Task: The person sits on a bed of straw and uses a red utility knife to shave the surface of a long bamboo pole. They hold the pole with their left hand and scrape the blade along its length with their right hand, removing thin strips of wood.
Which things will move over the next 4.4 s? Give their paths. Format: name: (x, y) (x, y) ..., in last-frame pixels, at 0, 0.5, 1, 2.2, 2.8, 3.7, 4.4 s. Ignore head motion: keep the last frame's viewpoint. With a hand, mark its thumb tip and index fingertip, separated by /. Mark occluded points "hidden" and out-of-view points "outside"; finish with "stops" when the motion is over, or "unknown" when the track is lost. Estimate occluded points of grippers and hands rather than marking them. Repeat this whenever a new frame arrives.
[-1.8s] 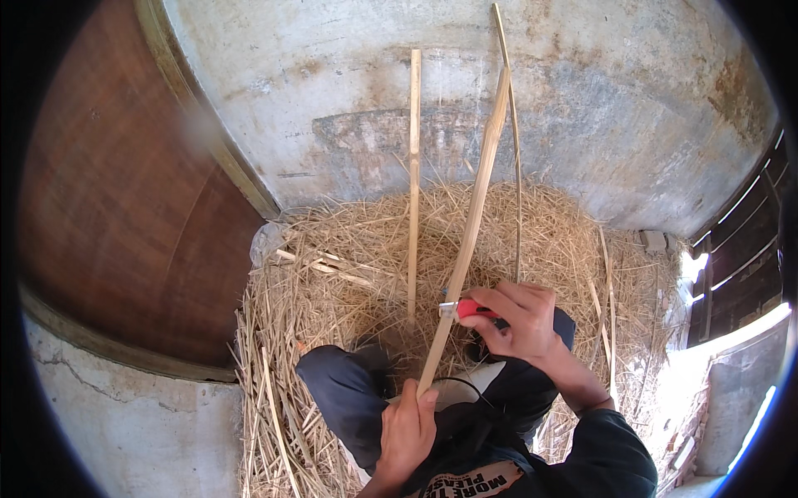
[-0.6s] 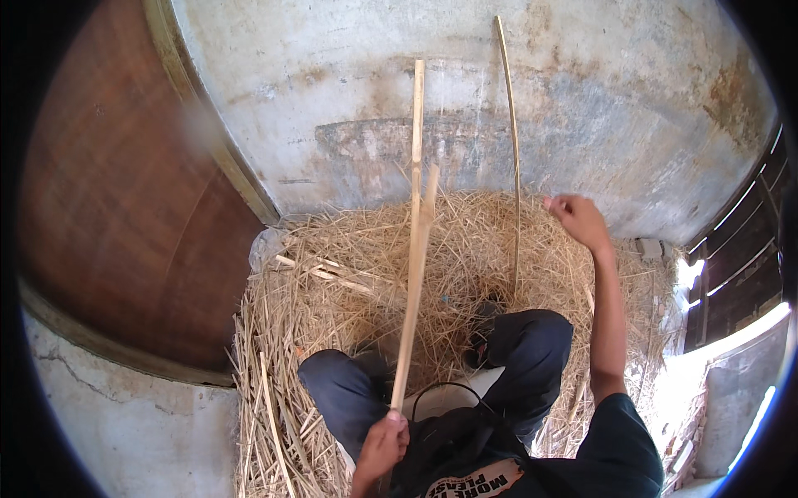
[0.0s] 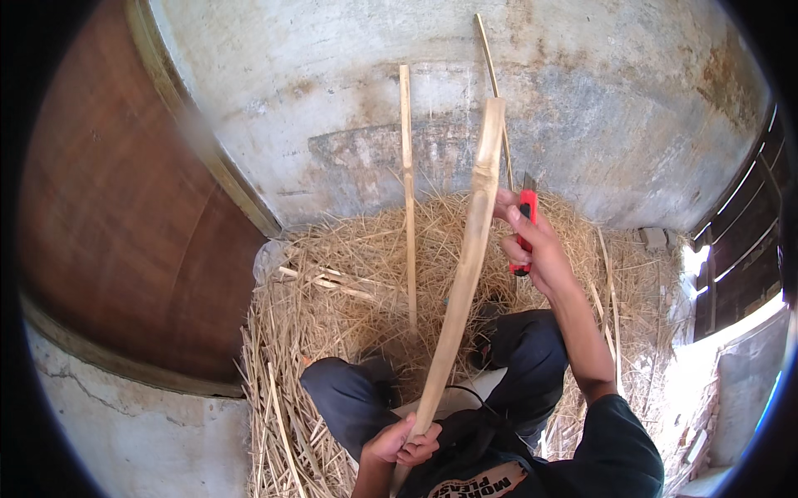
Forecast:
wide split bamboo pole: (459, 301) (471, 307) (471, 303) (464, 252) (473, 270) (458, 261) (464, 272)
red utility knife: (525, 228) (522, 220) (521, 228) (454, 361) (481, 315) (448, 357) (469, 321)
left hand: (406, 407)/(413, 442) (415, 407)/(423, 443) (413, 409)/(423, 439) (423, 387)/(436, 408) (428, 401)/(439, 423) (422, 390)/(428, 403) (424, 411)/(430, 418)
right hand: (510, 207)/(490, 191) (504, 206)/(476, 191) (531, 198)/(487, 202) (443, 372)/(457, 346) (469, 318)/(479, 300) (442, 370)/(451, 343) (456, 335)/(470, 308)

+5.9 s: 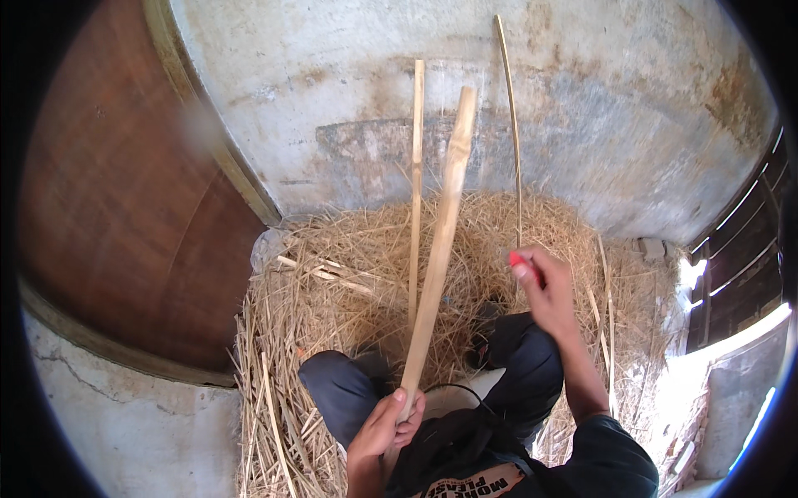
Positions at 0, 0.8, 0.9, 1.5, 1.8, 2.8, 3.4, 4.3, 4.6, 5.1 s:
wide split bamboo pole: (433, 289) (473, 252) (472, 253) (468, 250) (472, 256) (468, 290) (460, 288) (464, 295) stops
red utility knife: (524, 265) (459, 356) (458, 356) (458, 355) (474, 330) (519, 212) stops
left hand: (399, 387)/(418, 412) (431, 389)/(429, 395) (430, 389)/(427, 393) (429, 387)/(424, 393) (425, 393)/(423, 402) (423, 420)/(428, 420) (409, 411)/(412, 419) (413, 424)/(419, 428) stops
right hand: (511, 268)/(513, 260) (451, 366)/(461, 339) (450, 367)/(460, 341) (448, 364)/(464, 341) (461, 338)/(478, 317) (504, 213)/(516, 202) (504, 216)/(516, 206) stops

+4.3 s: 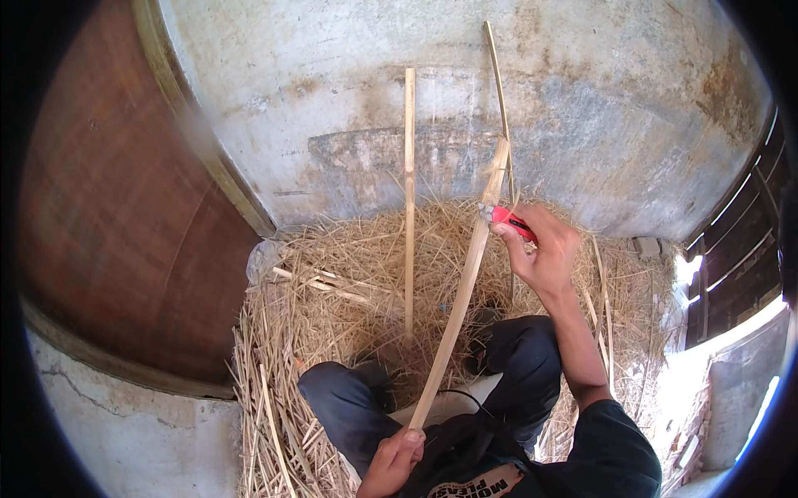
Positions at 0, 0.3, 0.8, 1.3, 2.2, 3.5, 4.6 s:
wide split bamboo pole: (460, 303) (460, 302) (459, 306) (424, 326) (474, 247) (491, 272) (476, 266)
red utility knife: (509, 222) (510, 219) (508, 223) (560, 193) (464, 361) (560, 258) (464, 359)
left hand: (414, 432)/(420, 435) (415, 432)/(417, 438) (410, 432)/(414, 437) (395, 429)/(397, 433) (435, 385)/(432, 389) (441, 401)/(433, 404) (436, 395)/(427, 397)
right hand: (496, 223)/(510, 213) (497, 223)/(510, 211) (494, 226)/(508, 214) (562, 194)/(558, 198) (453, 376)/(464, 346) (536, 263)/(541, 254) (454, 369)/(469, 344)

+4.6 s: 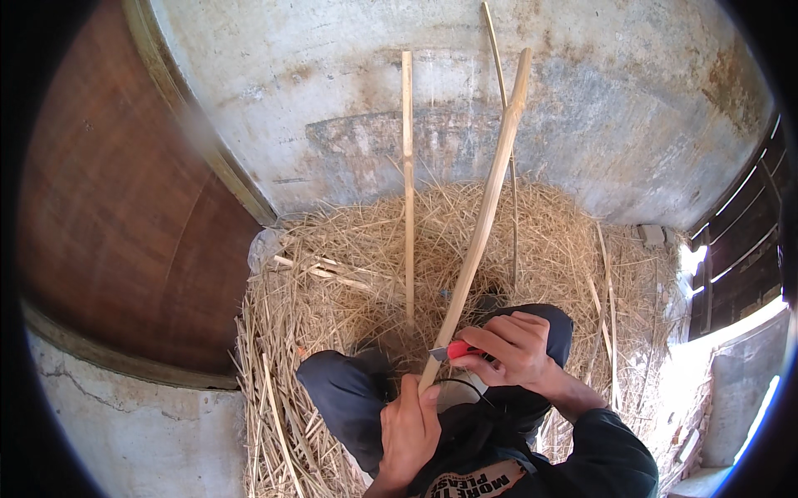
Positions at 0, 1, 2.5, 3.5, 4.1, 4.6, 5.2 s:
wide split bamboo pole: (475, 253) (479, 291) (470, 244) (464, 234) (472, 275) (452, 258) (476, 267)
red utility knife: (461, 350) (517, 258) (455, 355) (456, 353) (530, 274) (493, 324) (508, 316)
left hand: (433, 386)/(424, 388) (425, 413)/(419, 415) (425, 383)/(435, 393) (424, 381)/(429, 387) (430, 405)/(432, 414) (407, 375)/(434, 409) (436, 384)/(456, 395)
right hand: (452, 360)/(467, 334) (499, 269)/(509, 254) (447, 366)/(457, 339) (445, 362)/(459, 338) (516, 274)/(522, 260) (479, 338)/(472, 317) (464, 325)/(465, 308)

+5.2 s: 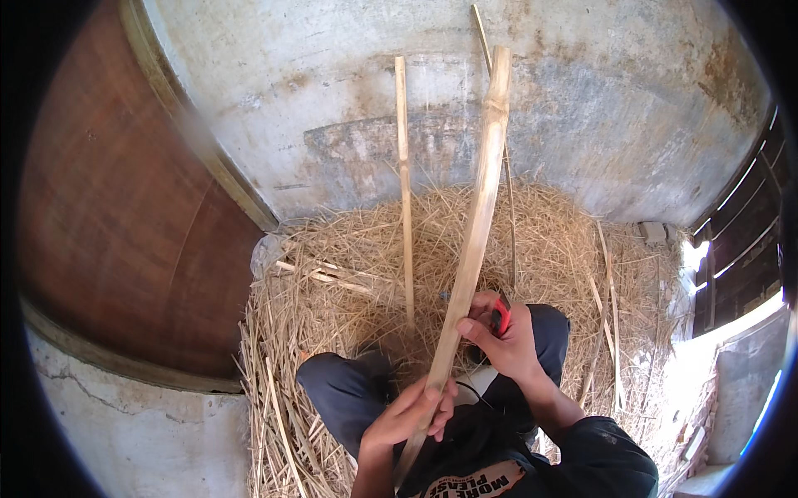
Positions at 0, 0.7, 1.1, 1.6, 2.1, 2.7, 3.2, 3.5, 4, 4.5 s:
wide split bamboo pole: (469, 268) (466, 241) (463, 241) (464, 248) (465, 266) (463, 296) (456, 299) (426, 291) (412, 270) (453, 251)
red utility knife: (501, 316) (450, 353) (451, 348) (458, 339) (473, 308) (504, 213) (489, 202) (494, 229) (538, 258) (495, 253)
left hand: (431, 384)/(453, 396) (432, 378)/(437, 384) (431, 380)/(431, 386) (428, 387)/(432, 393) (432, 402)/(431, 407) (428, 422)/(432, 420) (419, 422)/(423, 427) (404, 409)/(414, 419) (394, 386)/(410, 399) (411, 378)/(437, 398)
right hand: (458, 325)/(459, 308) (445, 366)/(456, 338) (445, 358)/(454, 333) (447, 351)/(460, 327) (459, 317)/(471, 295) (488, 214)/(496, 206) (491, 206)/(488, 212) (497, 231)/(494, 239) (529, 266)/(542, 263) (455, 280)/(444, 263)

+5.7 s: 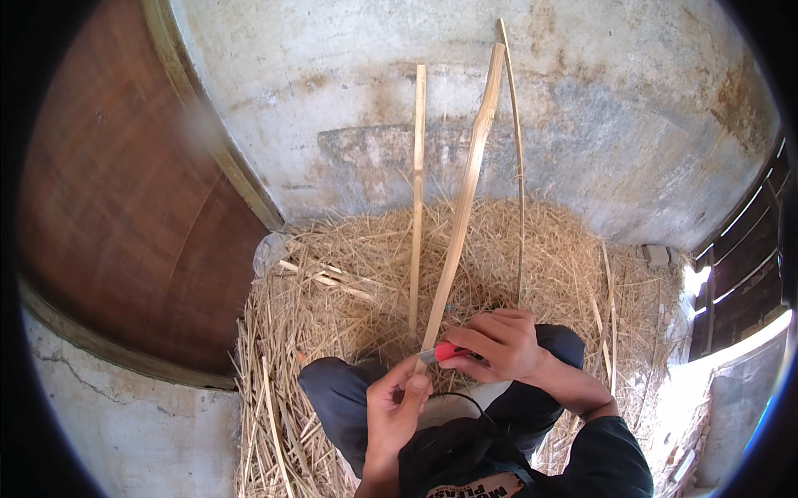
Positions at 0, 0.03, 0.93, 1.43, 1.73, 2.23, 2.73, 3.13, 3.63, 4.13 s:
wide split bamboo pole: (456, 243) (456, 242) (455, 240) (467, 272) (459, 291) (483, 302) (462, 286) (460, 283) (488, 290) (473, 260)
red utility knife: (449, 352) (449, 353) (443, 358) (480, 302) (487, 276) (541, 212) (492, 309) (521, 298) (509, 311) (460, 366)
left hand: (421, 373)/(431, 359) (421, 373)/(431, 360) (426, 369)/(433, 366) (432, 387)/(441, 379) (425, 403)/(432, 397) (419, 421)/(435, 413) (414, 399)/(424, 388) (404, 390)/(424, 426) (427, 391)/(429, 400) (428, 388)/(424, 392)
right hand: (443, 363)/(450, 335) (442, 364)/(450, 336) (436, 367)/(448, 341) (465, 314)/(480, 293) (480, 279)/(490, 265) (537, 219)/(530, 220) (482, 313)/(484, 291) (511, 306)/(511, 291) (495, 323)/(503, 304) (451, 377)/(460, 355)

